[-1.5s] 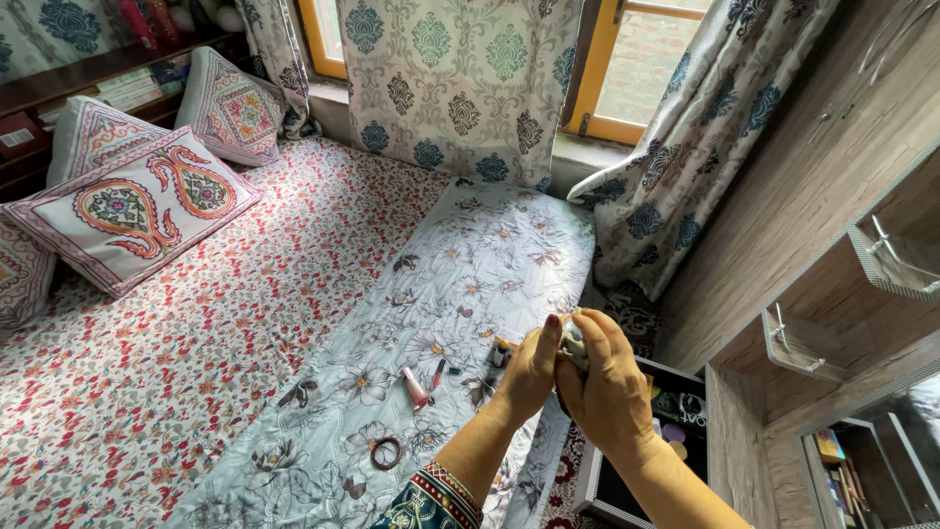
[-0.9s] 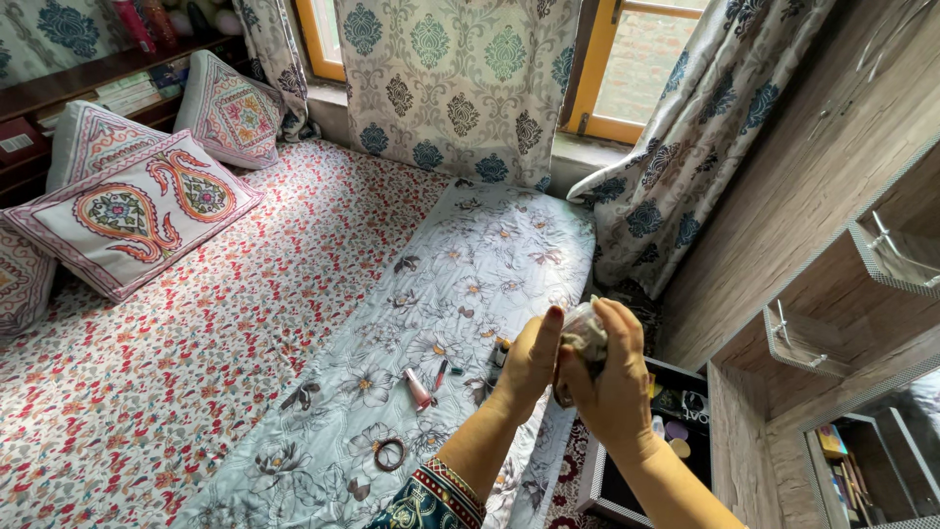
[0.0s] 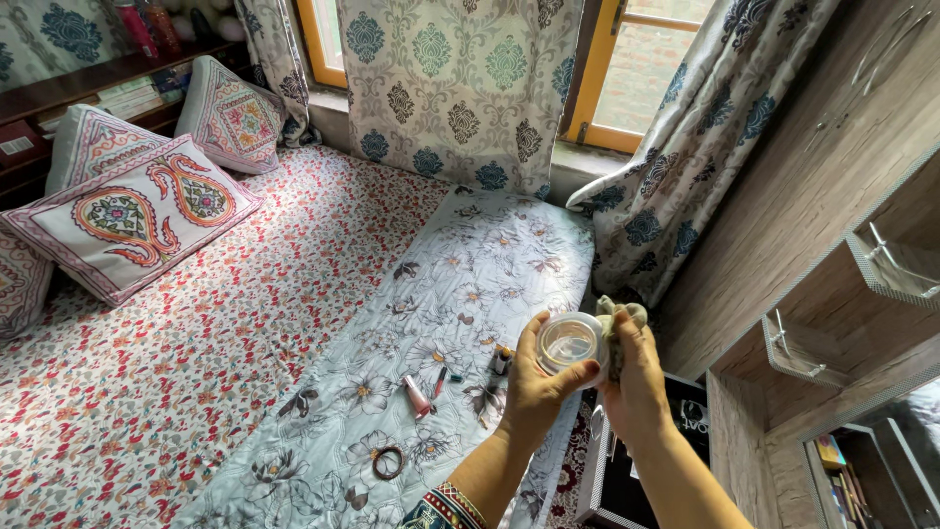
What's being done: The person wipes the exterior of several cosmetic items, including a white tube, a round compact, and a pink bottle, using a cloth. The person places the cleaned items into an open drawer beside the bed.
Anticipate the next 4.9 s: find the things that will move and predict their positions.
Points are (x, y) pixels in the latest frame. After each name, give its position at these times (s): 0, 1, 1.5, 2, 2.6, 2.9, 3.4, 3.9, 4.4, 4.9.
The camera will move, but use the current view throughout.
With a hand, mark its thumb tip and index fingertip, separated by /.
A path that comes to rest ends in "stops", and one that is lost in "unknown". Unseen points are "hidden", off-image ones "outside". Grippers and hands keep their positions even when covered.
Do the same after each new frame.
olive-beige cloth: (614, 326) (572, 358) (569, 381) (582, 372) (646, 374) (642, 360) (667, 375) (671, 387) (659, 400) (661, 400)
clear round plastic container: (570, 345) (558, 367) (559, 354) (585, 344) (616, 355) (623, 361) (638, 367) (634, 362) (634, 352) (652, 352)
left hand: (592, 366)/(555, 315) (536, 350)/(542, 330) (535, 346)/(542, 327) (556, 340)/(562, 320) (598, 341)/(594, 322) (614, 346)/(611, 326) (617, 353)/(614, 334) (614, 348)/(611, 332) (612, 341)/(611, 325) (629, 345)/(627, 326)
right hand: (630, 317)/(614, 315) (582, 374)/(564, 335) (579, 393)/(565, 368) (609, 390)/(585, 353) (662, 370)/(641, 337) (670, 377)/(644, 343) (685, 383)/(663, 343) (690, 390)/(665, 347) (677, 398)/(655, 356) (681, 402)/(662, 355)

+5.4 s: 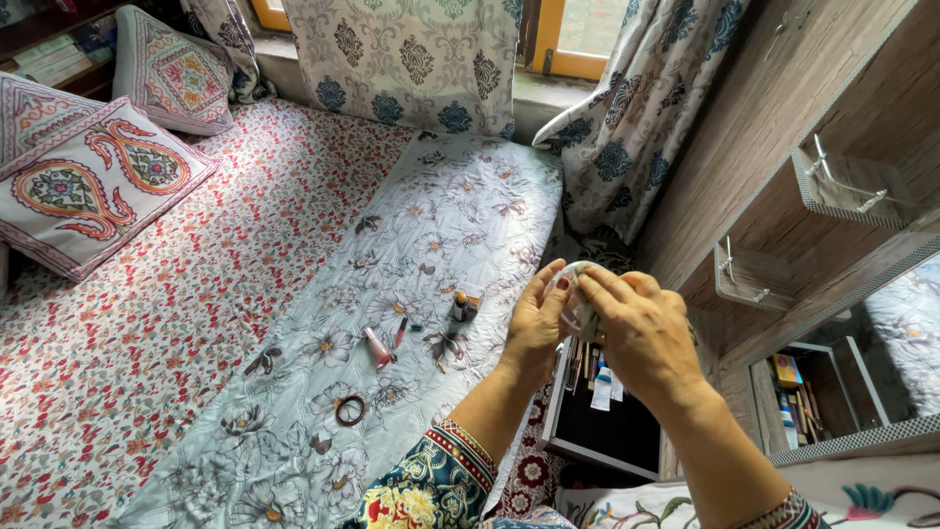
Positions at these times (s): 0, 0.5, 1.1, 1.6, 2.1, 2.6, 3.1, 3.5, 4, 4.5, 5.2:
olive-beige cloth: (586, 314) (599, 324) (578, 330) (591, 315) (552, 354) (548, 341) (521, 345) (501, 351) (512, 336) (511, 329) (511, 321)
clear round plastic container: (576, 294) (573, 287) (584, 283) (576, 301) (557, 285) (535, 291) (516, 279) (499, 283) (498, 298) (487, 295) (481, 289)
left hand: (560, 282)/(563, 262) (550, 272)/(553, 253) (557, 278)/(561, 256) (567, 285)/(571, 258) (522, 277)/(530, 260) (525, 278)/(542, 261) (500, 272)/(516, 254) (485, 274)/(501, 256) (496, 283)/(513, 264) (486, 277)/(502, 256) (483, 277)/(495, 254)
right hand: (604, 319)/(584, 276) (614, 321)/(595, 282) (602, 333)/(578, 290) (611, 318)/(584, 273) (568, 346)/(534, 309) (555, 323)/(529, 287) (528, 323)/(503, 288) (514, 333)/(488, 296) (527, 325)/(502, 284) (530, 321)/(508, 279) (529, 311)/(511, 264)

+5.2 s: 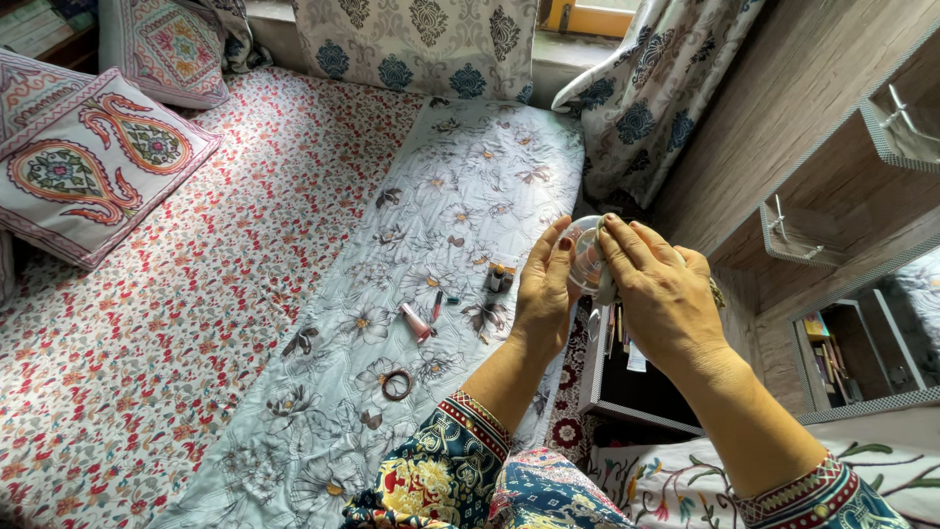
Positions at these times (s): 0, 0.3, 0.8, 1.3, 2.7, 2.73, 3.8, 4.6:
olive-beige cloth: (605, 287) (601, 304) (700, 309) (674, 332) (675, 431) (675, 432) (499, 358) (479, 363)
clear round plastic container: (586, 253) (586, 239) (632, 235) (670, 273) (692, 398) (691, 399) (636, 367) (636, 367)
pink bottle: (414, 322) (414, 322) (414, 322) (414, 322) (414, 322) (414, 322) (394, 338) (416, 354)
left hand: (564, 244)/(570, 221) (551, 238)/(555, 216) (597, 235)/(599, 221) (643, 266)/(638, 259) (662, 382)/(660, 384) (662, 382)/(660, 385) (419, 357)/(404, 359) (430, 370)/(424, 366)
right hand: (624, 275)/(605, 228) (623, 292)/(606, 254) (732, 274)/(705, 272) (681, 298)/(666, 303) (692, 412)/(683, 417) (692, 413)/(683, 418) (501, 330)/(495, 334) (480, 334)/(471, 339)

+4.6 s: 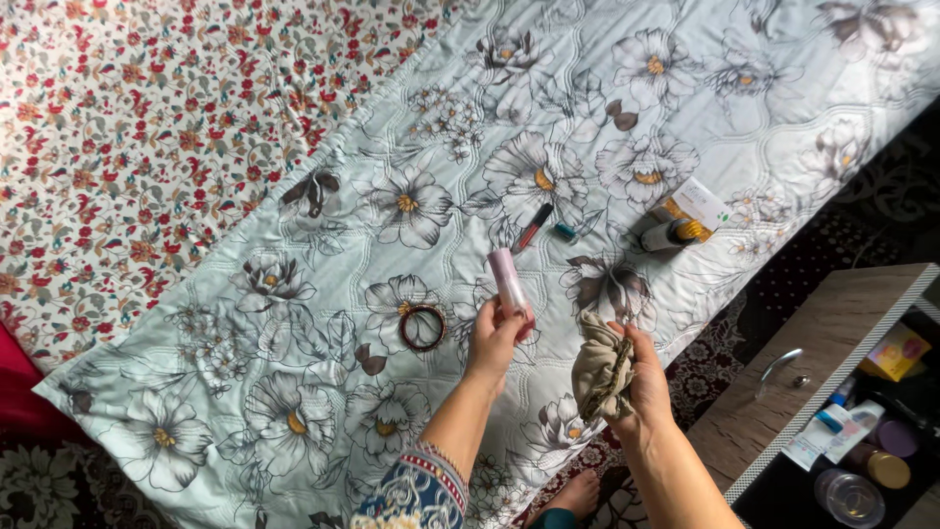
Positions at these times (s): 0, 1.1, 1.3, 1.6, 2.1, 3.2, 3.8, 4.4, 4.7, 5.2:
left hand: (520, 313)/(514, 295) outside unknown

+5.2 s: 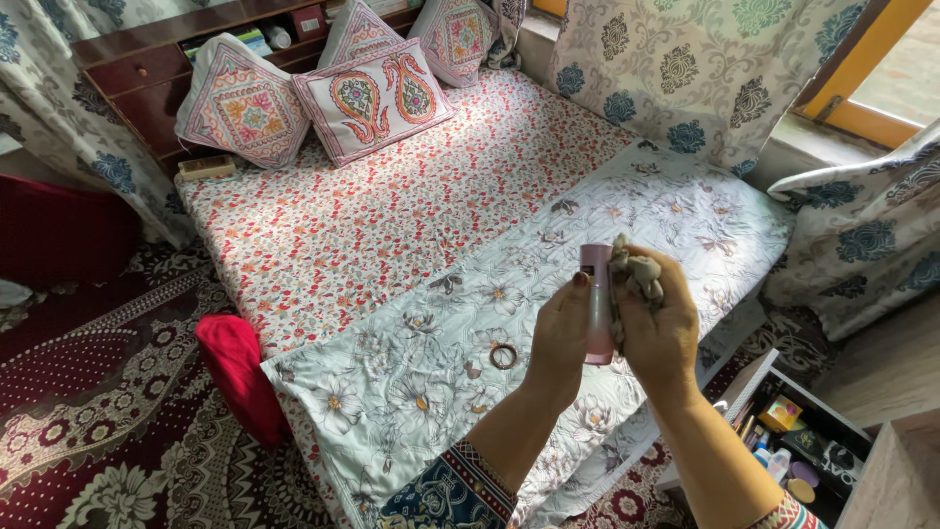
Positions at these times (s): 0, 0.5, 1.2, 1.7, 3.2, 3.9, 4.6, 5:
olive-beige cloth: (636, 279) (693, 276) (739, 263) (744, 262) (731, 266) (702, 303) (744, 259) (728, 256)
pink bottle: (596, 303) (648, 260) (696, 287) (700, 282) (688, 295) (675, 257) (697, 296) (692, 274)
left hand: (576, 284)/(603, 287) (636, 251)/(654, 248) (715, 296)/(700, 255) (710, 290)/(702, 260) (674, 269)/(696, 278) (655, 261)/(676, 273) (681, 272)/(702, 276) (693, 266)/(708, 255)
right hand: (628, 284)/(630, 254) (678, 272)/(675, 251) (739, 264)/(740, 238) (733, 246)/(719, 229) (724, 275)/(727, 238) (693, 321)/(703, 283) (734, 271)/(738, 233) (727, 269)/(725, 231)

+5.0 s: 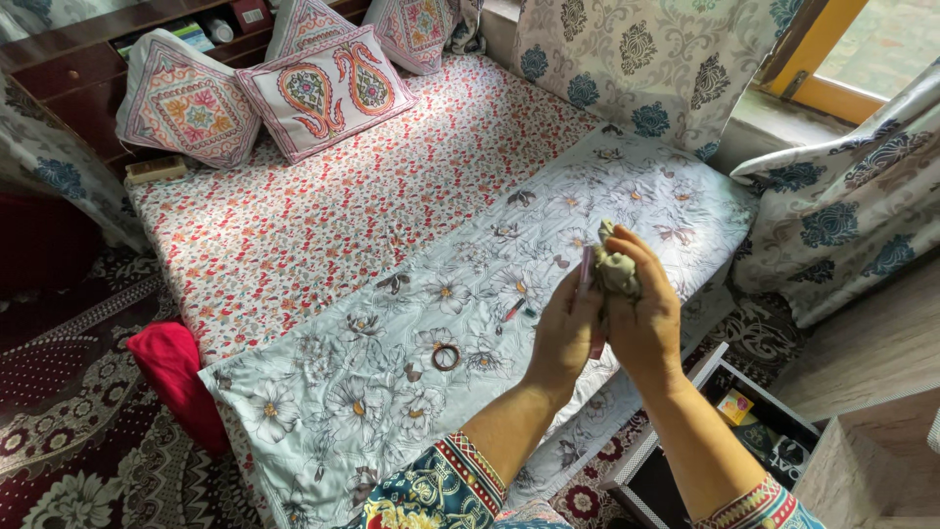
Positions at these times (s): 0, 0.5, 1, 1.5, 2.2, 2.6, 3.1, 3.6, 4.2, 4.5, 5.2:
olive-beige cloth: (614, 270) (622, 266) (629, 259) (622, 246) (580, 295) (608, 276) (606, 275) (581, 282) (521, 317) (533, 254) (451, 300)
pink bottle: (589, 287) (595, 295) (601, 291) (596, 292) (579, 251) (589, 259) (587, 250) (571, 249) (518, 262) (525, 305) (468, 254)
left hand: (587, 279)/(606, 266) (581, 273)/(608, 271) (592, 274)/(615, 262) (582, 272)/(603, 263) (565, 259)/(577, 236) (570, 270)/(583, 246) (578, 265)/(598, 252) (551, 271)/(566, 253) (498, 269)/(525, 267) (505, 277)/(528, 277) (444, 271)/(469, 275)
right hand: (615, 283)/(609, 244) (613, 280)/(609, 241) (626, 274)/(622, 233) (621, 267)/(615, 222) (576, 323)/(582, 278) (603, 299)/(616, 261) (600, 287)/(611, 259) (581, 304)/(582, 272) (528, 324)/(525, 297) (528, 260)/(529, 236) (447, 329)/(442, 296)

